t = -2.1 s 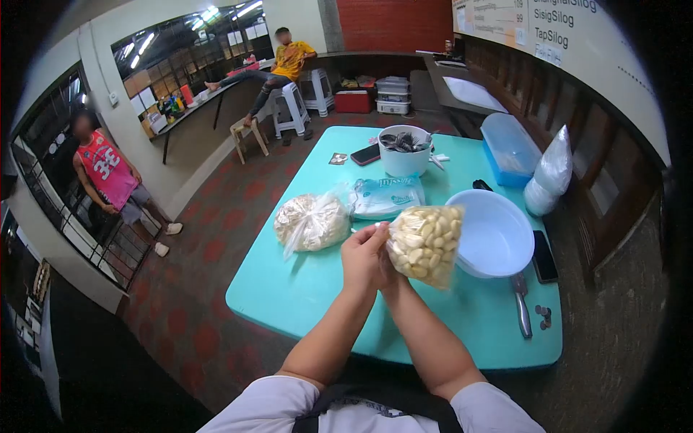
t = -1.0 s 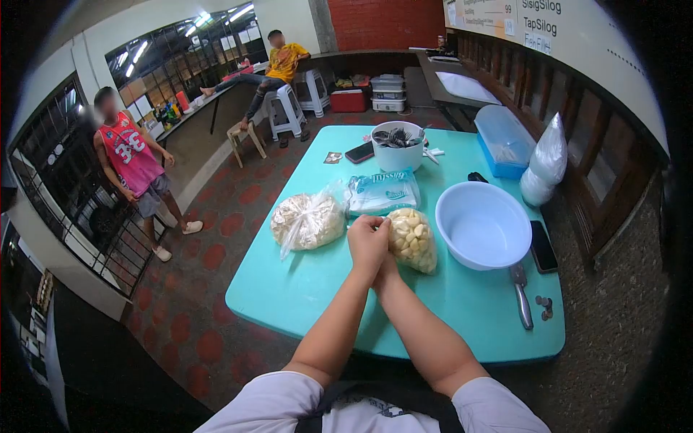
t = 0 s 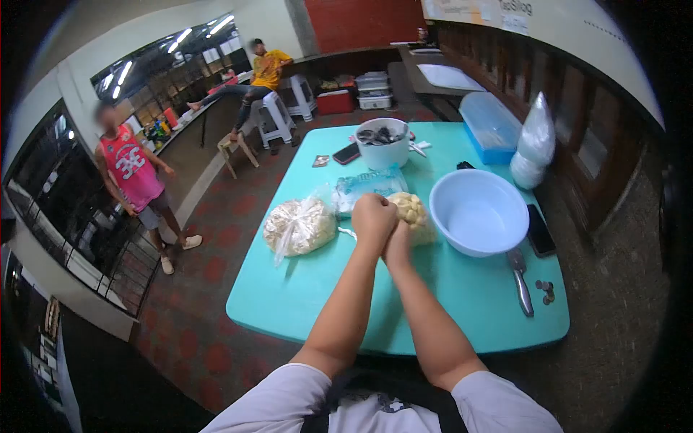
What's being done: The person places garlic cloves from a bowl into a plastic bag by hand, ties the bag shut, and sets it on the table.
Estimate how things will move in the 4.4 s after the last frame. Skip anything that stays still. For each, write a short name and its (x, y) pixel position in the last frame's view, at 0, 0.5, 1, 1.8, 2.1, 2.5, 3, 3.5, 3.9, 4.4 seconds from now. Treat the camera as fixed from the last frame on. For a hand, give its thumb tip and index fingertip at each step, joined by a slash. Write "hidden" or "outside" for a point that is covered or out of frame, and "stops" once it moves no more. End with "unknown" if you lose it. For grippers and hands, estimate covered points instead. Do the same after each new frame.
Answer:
clear plastic bag of peeled garlic cloves: (409, 216) (391, 207) (378, 289) (375, 326) (374, 326) (375, 324) (373, 323) (375, 322) (379, 318) (382, 318)
left hand: (389, 206)/(385, 206) (387, 210)/(383, 211) (390, 239)/(386, 243) (390, 304)/(390, 299) (390, 309)/(392, 303) (389, 308)/(386, 301) (386, 305)/(386, 299) (385, 295)/(388, 286) stops
right hand: (388, 217)/(382, 213) (388, 221)/(392, 214) (389, 257)/(394, 259) (401, 301)/(400, 313) (405, 305)/(407, 315) (401, 300)/(397, 291) (399, 301)/(400, 293) (393, 300)/(398, 295) (395, 290)/(397, 279) (395, 288)/(396, 284)

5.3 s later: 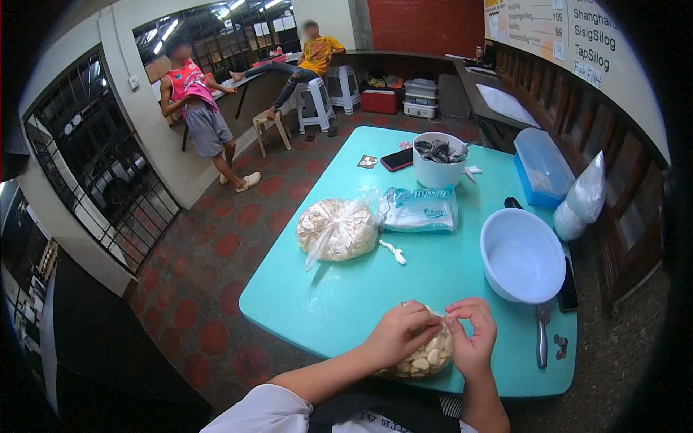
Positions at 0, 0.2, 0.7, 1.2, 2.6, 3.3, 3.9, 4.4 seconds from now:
clear plastic bag of peeled garlic cloves: (422, 355) (423, 356) (425, 358) (423, 355) (420, 340) (429, 322) (431, 292) (434, 291)
left hand: (436, 332)/(438, 322) (435, 332)/(438, 322) (436, 336)/(439, 327) (431, 332)/(436, 320) (409, 388)/(411, 312) (428, 335)/(414, 288) (429, 292)/(427, 271) (432, 294)/(429, 271)
right hand: (447, 318)/(453, 318) (445, 320)/(451, 321) (444, 338)/(448, 338) (436, 327)/(446, 309) (443, 356)/(435, 307) (447, 317)/(447, 292) (426, 308)/(431, 280) (427, 308)/(434, 281)

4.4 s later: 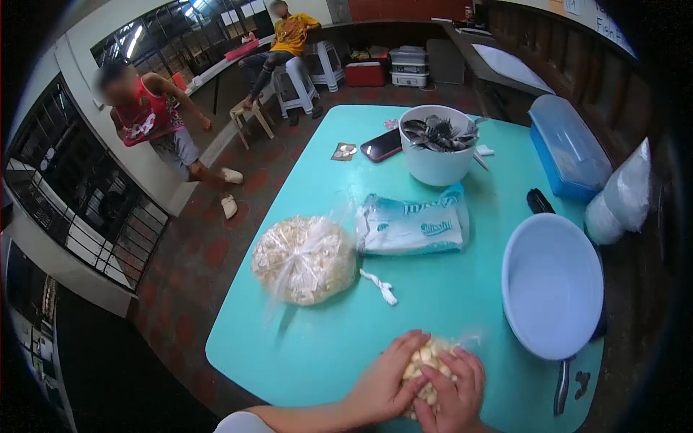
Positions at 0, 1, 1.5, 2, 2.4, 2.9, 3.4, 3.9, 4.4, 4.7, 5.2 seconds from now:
clear plastic bag of peeled garlic cloves: (429, 373) (430, 383) (426, 402) (435, 394) (436, 393) (435, 406) (442, 397) (441, 362) (440, 354) (448, 382) (437, 354)
left hand: (425, 375)/(425, 337) (420, 387)/(420, 342) outside/(434, 353) (424, 421)/(432, 351) (424, 422)/(432, 352) (423, 427)/(435, 367) (418, 414)/(433, 341) (399, 342)/(387, 306) (392, 328)/(391, 299) (382, 327)/(376, 307) (410, 352)/(412, 317)
right hand: (415, 400)/(429, 365) (442, 381)/(472, 335) (418, 427)/(441, 401) (427, 426)/(449, 387) (429, 425)/(454, 386) outside/(448, 405) (479, 387)/(464, 368) (492, 345)/(468, 325) (492, 328)/(467, 318) (501, 367)/(476, 333) (478, 332)/(460, 332)

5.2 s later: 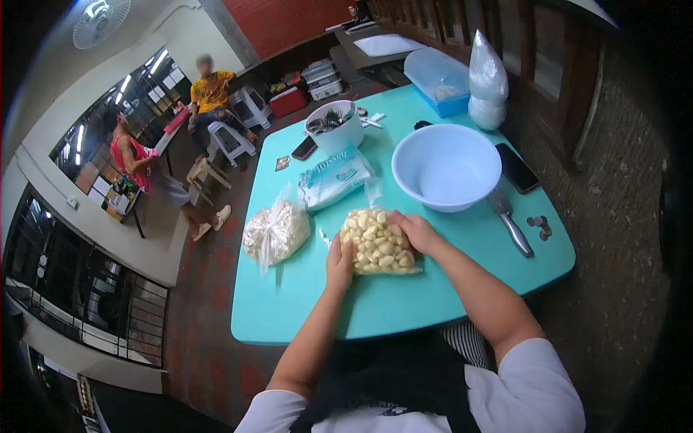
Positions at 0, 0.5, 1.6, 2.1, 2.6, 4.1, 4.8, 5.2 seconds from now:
clear plastic bag of peeled garlic cloves: (377, 242) (386, 249) (401, 254) (302, 152) (263, 186) (281, 191) (276, 195) (283, 191)
left hand: (350, 241)/(347, 225) (348, 270)/(352, 230) (345, 233)/(369, 226) (341, 225)/(371, 225) (358, 238)/(375, 230) (349, 218)/(366, 216) (345, 221)/(358, 214) (346, 218)/(363, 216)
right hand: (392, 212)/(391, 226) (376, 250)/(387, 207) (370, 208)/(375, 217) (262, 100)/(275, 115) (245, 164)/(245, 165) (253, 176)/(258, 166) (247, 193)/(253, 179) (254, 180)/(266, 174)

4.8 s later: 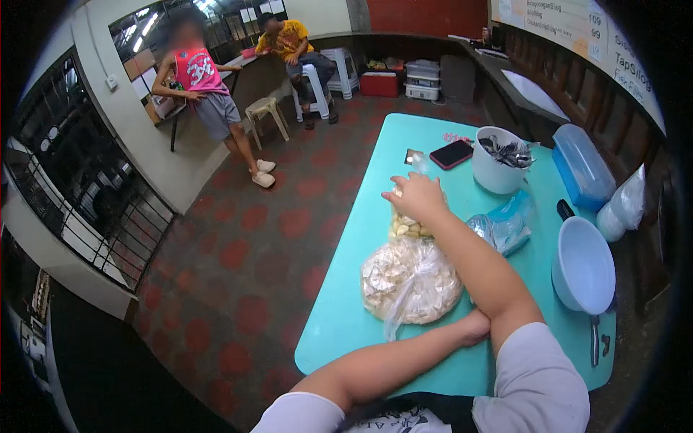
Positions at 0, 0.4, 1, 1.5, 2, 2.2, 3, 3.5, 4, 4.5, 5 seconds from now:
light blue plastic bowl: (585, 265) (585, 265) (585, 265) (585, 265) (585, 265) (585, 265) (585, 265) (585, 265) (585, 265) (585, 265) (584, 286)
small twisted white tissue scrap: (475, 302) (475, 302) (475, 302) (475, 302) (475, 302) (475, 302) (481, 289) (478, 289) (489, 285) (560, 377) (574, 346)
left hand: (510, 310)/(514, 301) (512, 307)/(518, 305) (508, 314)/(517, 312) (515, 342)/(522, 331) (494, 378)/(501, 370) (439, 380)/(445, 366) (397, 394)/(411, 372) (417, 394)/(426, 361) (273, 383)/(274, 377) (304, 310)/(294, 287) (323, 364)/(330, 348)
right hand: (385, 196)/(396, 179) (397, 181)/(410, 179) (412, 179)/(411, 163) (517, 252)/(520, 222) (487, 312)/(484, 303) (483, 315)/(478, 309) (492, 295)/(499, 290) (477, 300)/(485, 287) (494, 291)/(491, 293) (588, 361)/(572, 367) (577, 330)/(575, 332)

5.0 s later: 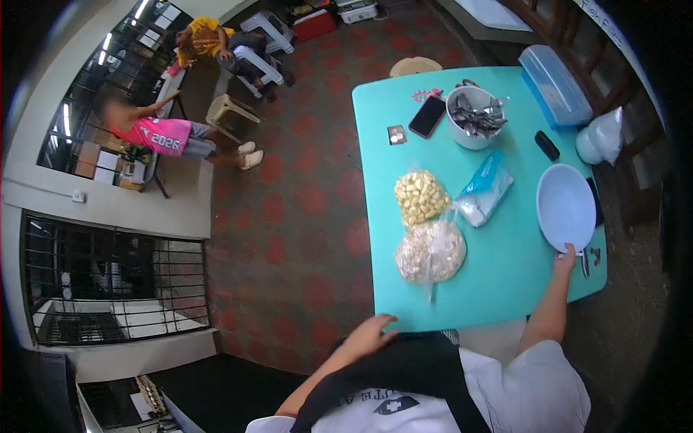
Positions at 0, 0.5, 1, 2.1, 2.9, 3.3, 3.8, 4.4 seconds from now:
knotted plastic bag of garlic peels: (430, 252) (430, 252) (430, 252) (426, 255) (389, 303) (378, 288) (375, 298) (384, 290)
light blue plastic bowl: (566, 208) (487, 312) (363, 347) (342, 308) (391, 286) (381, 287) (378, 293) (387, 288)
steel kitchen knife: (585, 260) (585, 260) (585, 260) (585, 260) (585, 260) (585, 260) (588, 244) (561, 241)
small twisted white tissue scrap: (567, 254) (502, 353) (425, 349) (331, 306) hidden hidden hidden hidden
left hand: (395, 332)/(394, 320) (306, 363)/(312, 353) (323, 346)/(324, 324) (333, 344)/(320, 330) (366, 326)/(358, 302) (356, 328)/(347, 305) (358, 334)/(351, 316) (372, 326)/(372, 317)
right hand: (567, 241)/(567, 241) (492, 346)/(500, 330) (409, 363)/(408, 338) (418, 275)/(423, 257) (412, 335)/(422, 314) (540, 296)/(552, 287) (583, 277)/(596, 268) (550, 270)/(559, 262)

